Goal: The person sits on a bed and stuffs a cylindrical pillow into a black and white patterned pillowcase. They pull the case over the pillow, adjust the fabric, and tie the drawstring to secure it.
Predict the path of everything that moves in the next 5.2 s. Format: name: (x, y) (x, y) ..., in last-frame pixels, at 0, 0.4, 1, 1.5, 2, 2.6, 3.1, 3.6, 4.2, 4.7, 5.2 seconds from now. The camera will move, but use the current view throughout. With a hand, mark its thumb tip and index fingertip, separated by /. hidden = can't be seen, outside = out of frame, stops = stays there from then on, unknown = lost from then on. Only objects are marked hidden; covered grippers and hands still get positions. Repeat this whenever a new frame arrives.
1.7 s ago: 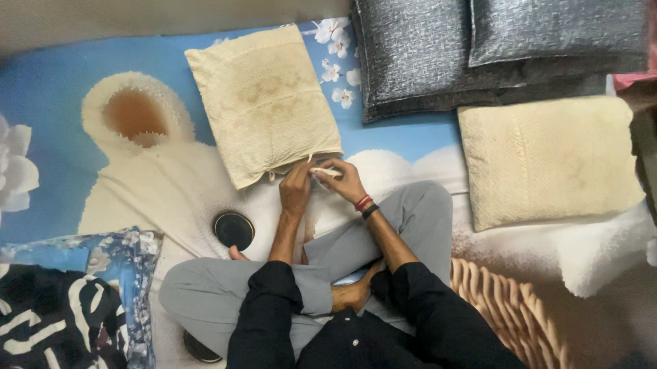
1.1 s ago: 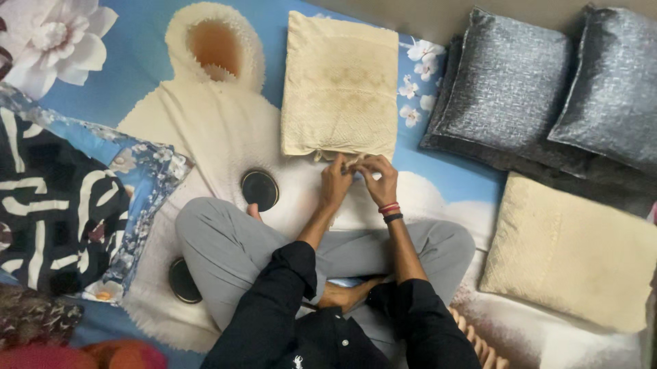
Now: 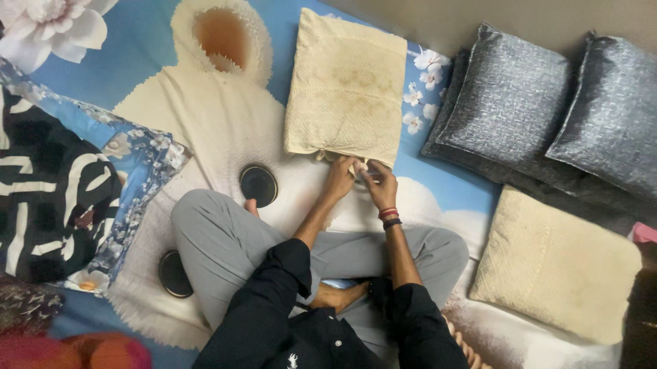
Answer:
left hand: (354, 168)/(358, 166) (344, 167)/(350, 159) (359, 163)/(355, 164) (352, 172)/(350, 169) (366, 162)/(365, 159) (359, 160)/(357, 143) (358, 165)/(361, 154) (358, 165)/(365, 155) (359, 165)/(366, 160) (357, 159)/(356, 151) (341, 157)/(347, 147)
right hand: (363, 170)/(370, 161) (388, 163)/(390, 165) (387, 163)/(386, 161) (385, 170)/(389, 170) (396, 153)/(381, 156) (376, 170)/(364, 157) (370, 152)/(374, 151) (377, 166)/(370, 156) (366, 168)/(370, 166) (367, 164)/(371, 164) (378, 160)/(381, 163)

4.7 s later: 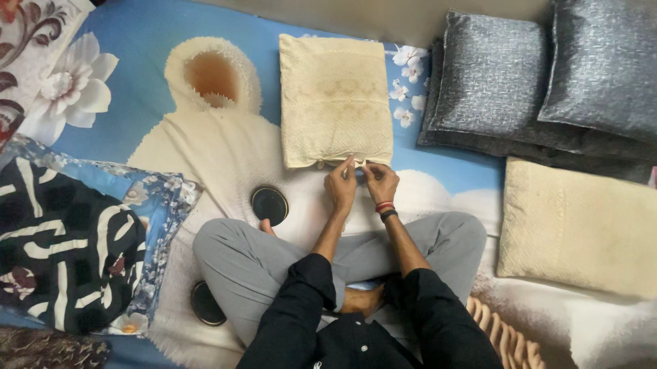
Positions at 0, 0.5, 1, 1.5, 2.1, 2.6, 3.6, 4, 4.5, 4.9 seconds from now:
cream pillow with ties: (336, 100) (341, 100) (343, 100) (336, 96) (331, 97) (332, 98) (322, 102) (433, 151) outside outside
left hand: (352, 163)/(350, 156) (338, 164)/(342, 154) (334, 163)/(339, 157) (340, 165)/(339, 161) (342, 155)/(330, 153) (336, 161)/(331, 166) (283, 145)/(283, 141) (331, 164)/(332, 146) (550, 177)/(524, 147) (575, 186)/(589, 151)
right hand: (364, 167)/(368, 166) (375, 161)/(379, 163) (378, 159)/(379, 163) (365, 163)/(367, 167) (367, 164)/(369, 166) (369, 158)/(372, 162) (363, 107)/(372, 100) (500, 154)/(491, 138) outside outside

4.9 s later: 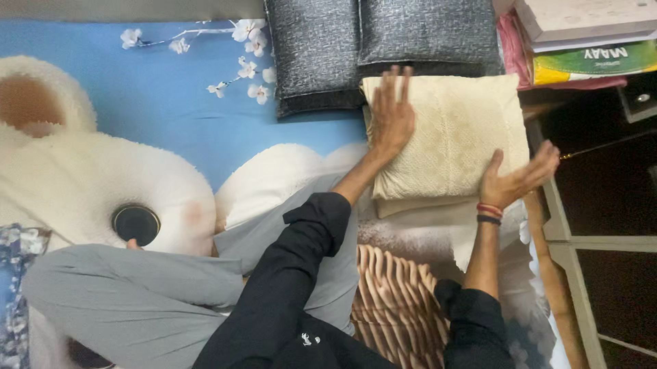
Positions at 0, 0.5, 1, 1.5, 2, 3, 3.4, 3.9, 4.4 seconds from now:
cream pillow with ties: (447, 136) (451, 143) (412, 118) stops
black and white patterned pillowcase: outside outside outside outside outside outside (118, 66) (139, 107) (146, 104)
left hand: (410, 105)/(403, 70) (445, 135)/(437, 105) (351, 98)/(344, 89) (24, 138)/(22, 136) outside outside (17, 10)/outside (128, 138)/(107, 138) (140, 126)/(148, 128)
right hand: (500, 147)/(548, 145) (458, 127)/(472, 107) (406, 96)/(417, 78) (145, 110)/(139, 100) (61, 191)/(51, 186) (122, 124)/(118, 114) outside (214, 144)/(222, 147) (211, 117)/(203, 116)

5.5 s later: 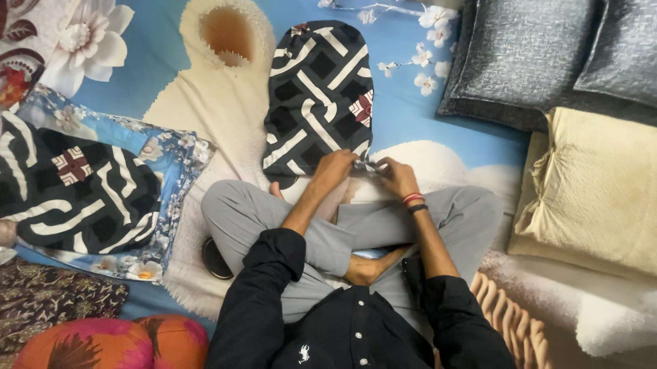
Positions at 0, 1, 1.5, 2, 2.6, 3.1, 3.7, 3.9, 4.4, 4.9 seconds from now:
black and white patterned pillowcase: (318, 100) (332, 98) (333, 99) (325, 101) (304, 92) stops
orange and pink cylindrical pillow: (84, 345) (84, 345) (84, 345) (84, 345) (84, 345) outside (7, 231) (70, 186) (26, 179) (26, 179)
orange and pink cylindrical pillow: (177, 341) (177, 341) (177, 341) (177, 341) (177, 341) (177, 341) (177, 341) (177, 341) outside (69, 238)
left hand: (349, 165)/(357, 158) (374, 119)/(371, 113) (343, 124)/(353, 113) (322, 163)/(317, 136) outside outside (21, 278)/outside (70, 307)/(47, 308) (71, 362)/(71, 368) (36, 153)/(27, 166)
right hand: (374, 177)/(378, 166) (378, 145)/(390, 129) (372, 149)/(393, 110) (419, 144)/(413, 130) (142, 259)/(129, 245) (60, 368)/(57, 318) (142, 94)/(139, 66) (173, 128)/(150, 95) (124, 368)/(122, 310) (134, 171)/(119, 118)

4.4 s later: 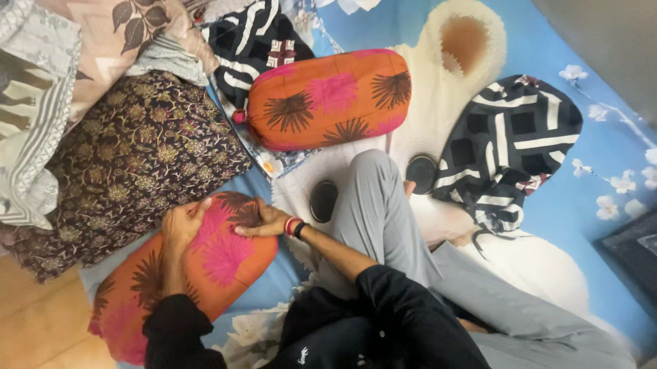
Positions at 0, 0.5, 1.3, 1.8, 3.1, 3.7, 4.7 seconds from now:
black and white patterned pillowcase: (508, 149) (508, 149) (508, 149) (508, 149) (508, 149) (508, 149) (547, 125)
orange and pink cylindrical pillow: (190, 272) (316, 128) (380, 121) (521, 243) (536, 223) (543, 245) (478, 274)
left hand: (210, 200)/(200, 203) (347, 65)/(329, 68) (380, 63)/(355, 49) (514, 181)/(486, 172) (526, 178)/(523, 155) (519, 229)/(490, 197) (501, 152)/(501, 148)
right hand: (236, 233)/(254, 195) (384, 117)/(411, 79) (441, 115)/(466, 119) (633, 196)/(626, 196) (586, 182)/(623, 167) (602, 255)/(614, 247) (533, 272)/(545, 249)

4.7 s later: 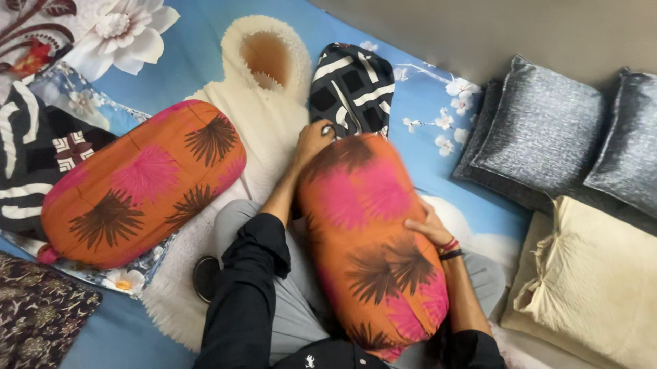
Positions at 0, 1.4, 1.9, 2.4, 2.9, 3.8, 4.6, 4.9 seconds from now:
black and white patterned pillowcase: (351, 92) (343, 63) (338, 67) (322, 95) (322, 100) (282, 87) (300, 76) (316, 83)
orange and pink cylindrical pillow: (372, 244) (355, 243) stops
left hand: (333, 129)/(331, 124) (299, 83)/(295, 79) (278, 106)/(291, 85) (286, 143)/(277, 129) (289, 139)/(281, 128) (312, 129)/(308, 125) (321, 135)/(317, 132) (322, 135)/(318, 134)
right hand: (404, 221)/(403, 195) (379, 81)/(370, 71) (382, 99)/(375, 84) (364, 144)/(364, 142) (308, 170)/(308, 159) (352, 151)/(347, 144) (335, 139)/(331, 136) (341, 131)/(340, 122)

